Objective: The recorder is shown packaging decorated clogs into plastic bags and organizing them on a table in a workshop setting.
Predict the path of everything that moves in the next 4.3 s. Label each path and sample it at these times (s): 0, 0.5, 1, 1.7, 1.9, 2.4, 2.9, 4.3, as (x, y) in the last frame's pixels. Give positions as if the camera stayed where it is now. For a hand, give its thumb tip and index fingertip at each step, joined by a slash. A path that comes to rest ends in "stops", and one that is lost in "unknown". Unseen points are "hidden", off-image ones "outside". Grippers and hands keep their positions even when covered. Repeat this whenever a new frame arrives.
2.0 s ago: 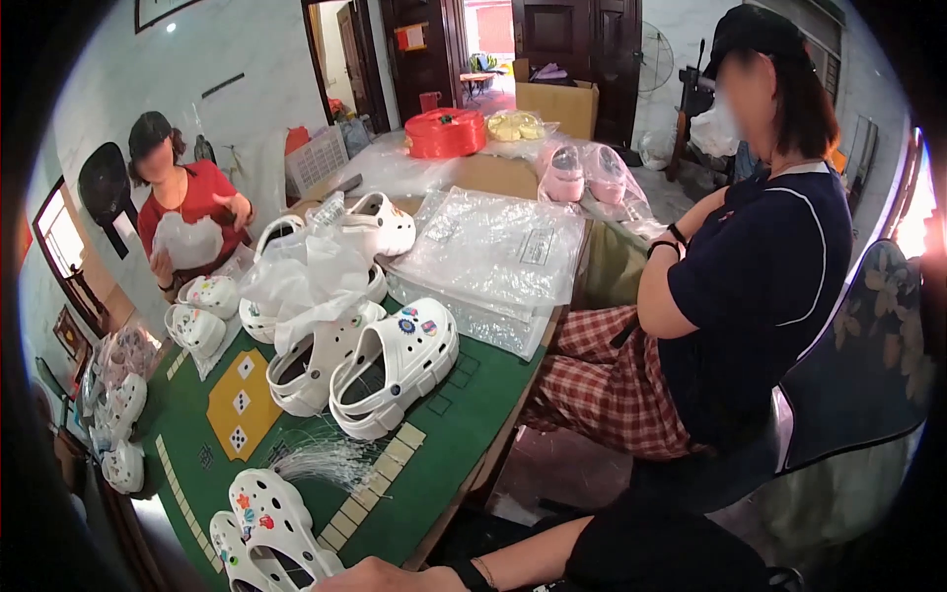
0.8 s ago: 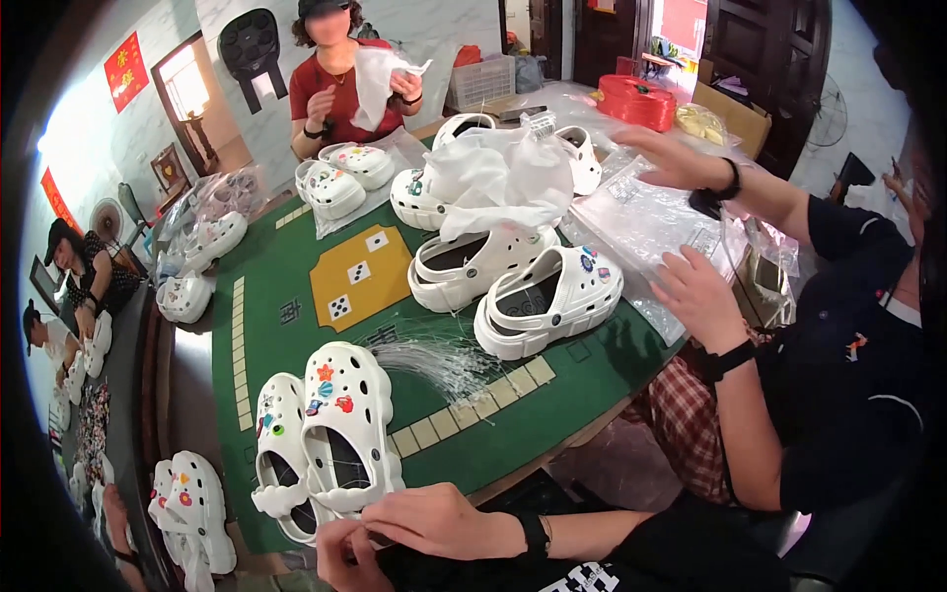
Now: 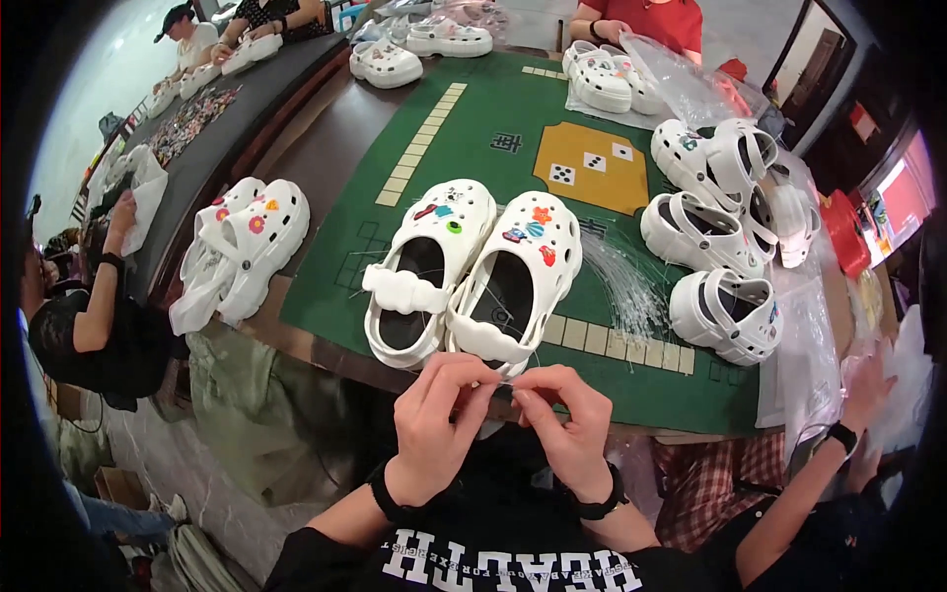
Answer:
white clog with green charm: (425, 271) (425, 271) (425, 271) (425, 271) (425, 271) (438, 259) (760, 189) (771, 160)
white clog with orange star charm: (516, 281) (516, 281) (516, 281) (516, 281) (516, 281) (536, 276) (761, 297) (787, 230)
left hand: (487, 384)/(486, 376) (496, 388)/(494, 381) (498, 399)/(492, 391) (488, 399)/(491, 380) (434, 386)/(433, 358) (382, 371)/(372, 352) (340, 383)/(319, 349) (410, 368)/(419, 359)
right hand: (517, 394)/(519, 381) (522, 393)/(526, 384) (510, 407)/(519, 397) (515, 394)/(519, 384) (535, 344)/(534, 324) (455, 317)/(460, 299) (805, 274)/(824, 245) (781, 196)/(792, 190)

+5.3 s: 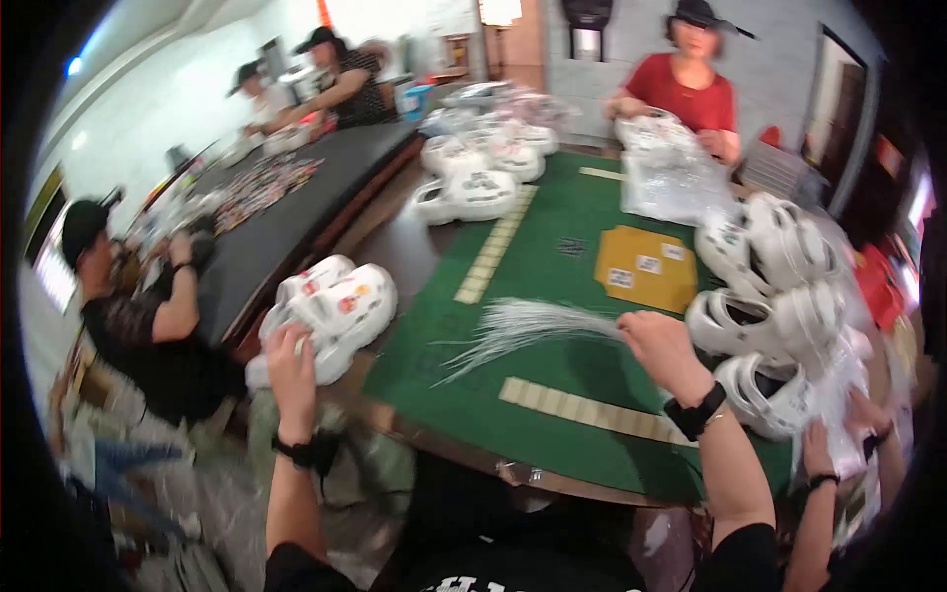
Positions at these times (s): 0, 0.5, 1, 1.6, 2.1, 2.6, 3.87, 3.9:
white clog with red and pink charms: (306, 296) (297, 303) (309, 307) (503, 358) (499, 350) (501, 343) (490, 340) (491, 339)
white clog with pink flower and yellow charms: (349, 318) (342, 323) (348, 314) (569, 391) (562, 389) (562, 382) (553, 378) (555, 378)
translucent white wrapping sheet: (271, 352) (293, 338) (309, 364) (508, 433) (500, 435) (504, 431) (494, 421) (493, 424)
left hand: (305, 344)/(305, 335) (309, 336)/(284, 312) (317, 323)/(309, 316) (523, 393)/(503, 374) (508, 389)/(499, 372) (506, 382)/(493, 365) (507, 388)/(485, 368) (508, 389)/(485, 369)
right hand: (625, 333)/(628, 328) (604, 324)/(607, 322) (614, 365)/(616, 352) (699, 373)/(718, 318) (818, 289)/(836, 213) (812, 257)/(803, 201) (619, 290)/(621, 288) (624, 289)/(625, 285)

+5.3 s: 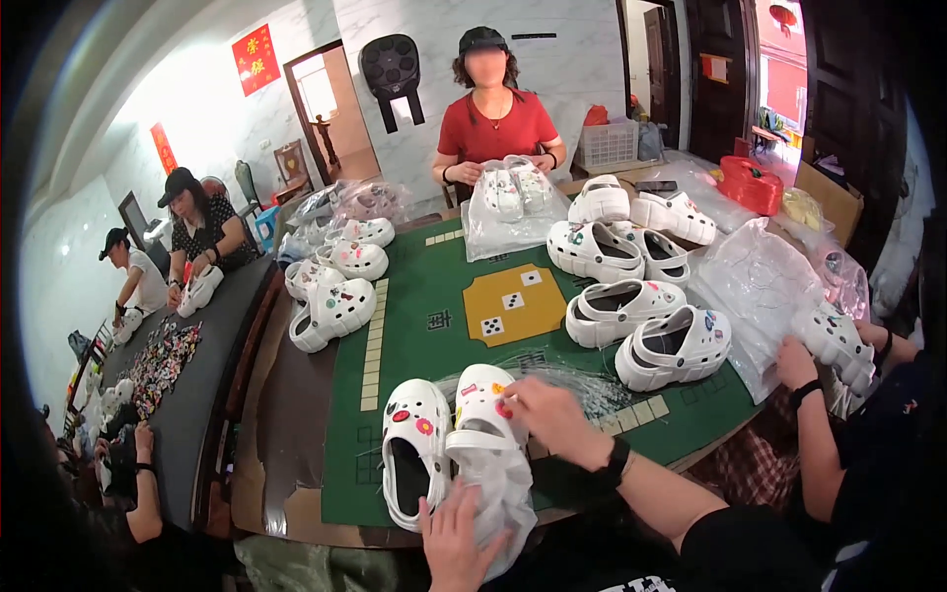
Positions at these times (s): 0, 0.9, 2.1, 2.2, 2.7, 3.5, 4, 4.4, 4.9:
translucent white wrapping sheet: (494, 506) (254, 462) (286, 473) stops
thin clear plastic tie: hidden hidden (618, 338) (620, 339) (615, 392) (517, 470) (503, 432) (477, 450) (449, 442)
left hand: (492, 524)/(469, 496) (259, 500)/(238, 475) (605, 416)/(602, 392) (600, 410)/(596, 387) (604, 440)/(602, 415) (525, 484)/(540, 476) (519, 476)/(525, 454) (475, 489)/(490, 475) (472, 526)/(479, 501)
right hand: (512, 403)/(507, 393) (562, 345)/(560, 334) (642, 319)/(636, 313) (642, 320)/(636, 314) (641, 375)/(636, 354) (527, 448)/(513, 453) (508, 429)/(491, 423) (484, 440)/(484, 436) (459, 443)/(454, 435)

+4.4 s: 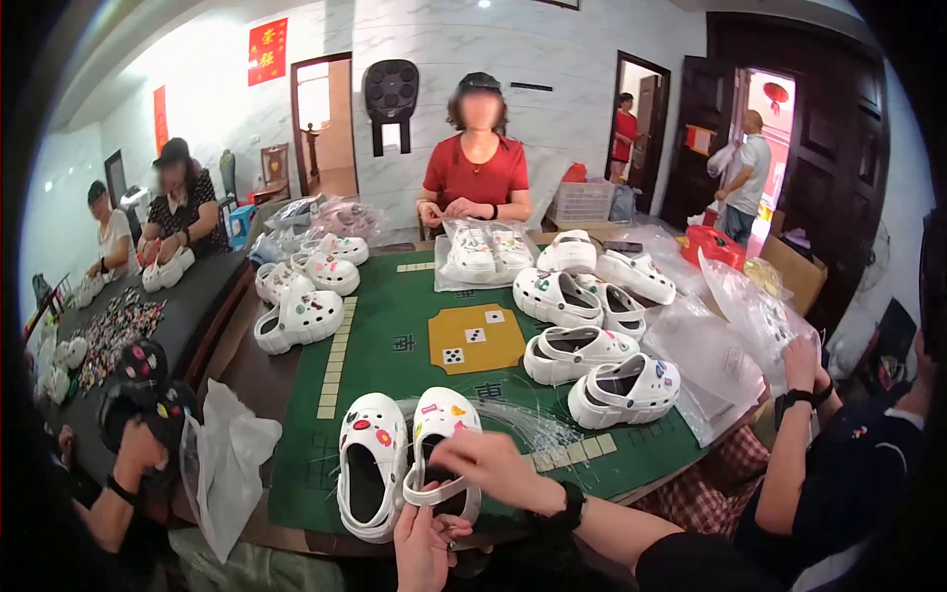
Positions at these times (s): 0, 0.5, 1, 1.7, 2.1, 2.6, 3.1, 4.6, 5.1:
thin clear plastic tie: (432, 471) (406, 459) (365, 512) (357, 498) (349, 492) (375, 493) (431, 520) (445, 508) (447, 512)
left hand: (427, 508)/(442, 496) (422, 543)/(428, 521) (338, 569)/(341, 555) (361, 504)/(361, 497) (359, 513)/(363, 497) (360, 502)/(355, 497) (354, 516)/(355, 503) (439, 523)/(433, 517) (447, 520)/(438, 512)
right hand: (440, 461)/(440, 458) (416, 461)/(411, 453) (373, 510)/(377, 499) (371, 496)/(363, 486) (361, 493)/(356, 485) (406, 501)/(403, 490) (535, 526)/(520, 517) (454, 513)/(450, 503) (455, 523)/(453, 508)

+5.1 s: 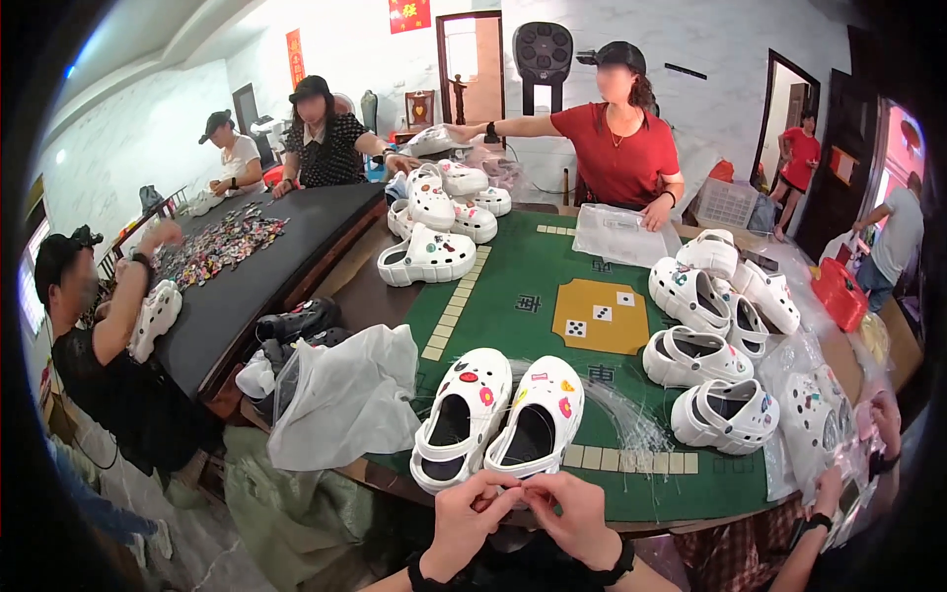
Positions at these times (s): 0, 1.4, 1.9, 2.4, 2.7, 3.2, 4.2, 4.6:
thin clear plastic tie: (521, 484) (519, 485) (520, 490) (513, 491) (507, 490) (532, 480) (535, 494) (537, 498)
left hand: (517, 492)/(512, 482) (502, 490)/(503, 483) (510, 495)/(509, 488) (506, 496)/(508, 485) (506, 503)/(506, 497) (499, 485)/(509, 482) (519, 500)/(516, 494) (520, 503)/(518, 496)
right hand: (523, 497)/(528, 482) (528, 493)/(529, 479) (525, 497)/(525, 485) (520, 501)/(522, 487) (516, 508)/(517, 492) (550, 482)/(553, 472) (548, 498)/(551, 488) (545, 502)/(548, 492)

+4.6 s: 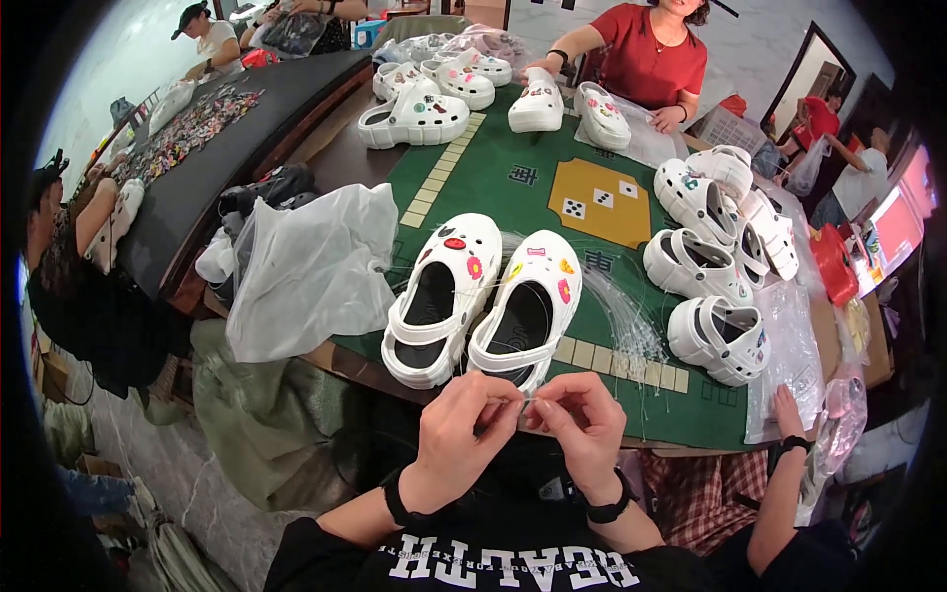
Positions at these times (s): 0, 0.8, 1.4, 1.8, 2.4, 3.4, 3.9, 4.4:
white clog with red and pink charms: (442, 297) (442, 297) (442, 297) (442, 297) (538, 236) (683, 296) stops
white clog with pink flower and yellow charms: (527, 312) (527, 312) (527, 312) (527, 312) (601, 336) (743, 317) stops
translucent white wrapping sheet: (311, 271) (311, 271) (311, 271) (311, 271) (311, 271) (304, 275) (380, 352) (495, 264)
left hand: (509, 403)/(509, 395) (520, 417)/(521, 411) (510, 407)/(508, 407) (392, 369)/(381, 339) (359, 364)/(351, 341) (318, 318)/(306, 299) (357, 356)/(351, 332) (420, 382)/(399, 334)
right hand: (539, 404)/(542, 392) (534, 421)/(540, 408) (528, 415)/(530, 407) (507, 346)/(511, 307) (606, 275)/(615, 238) (716, 367)/(729, 315) (501, 397)/(475, 376) (698, 205)/(687, 159)

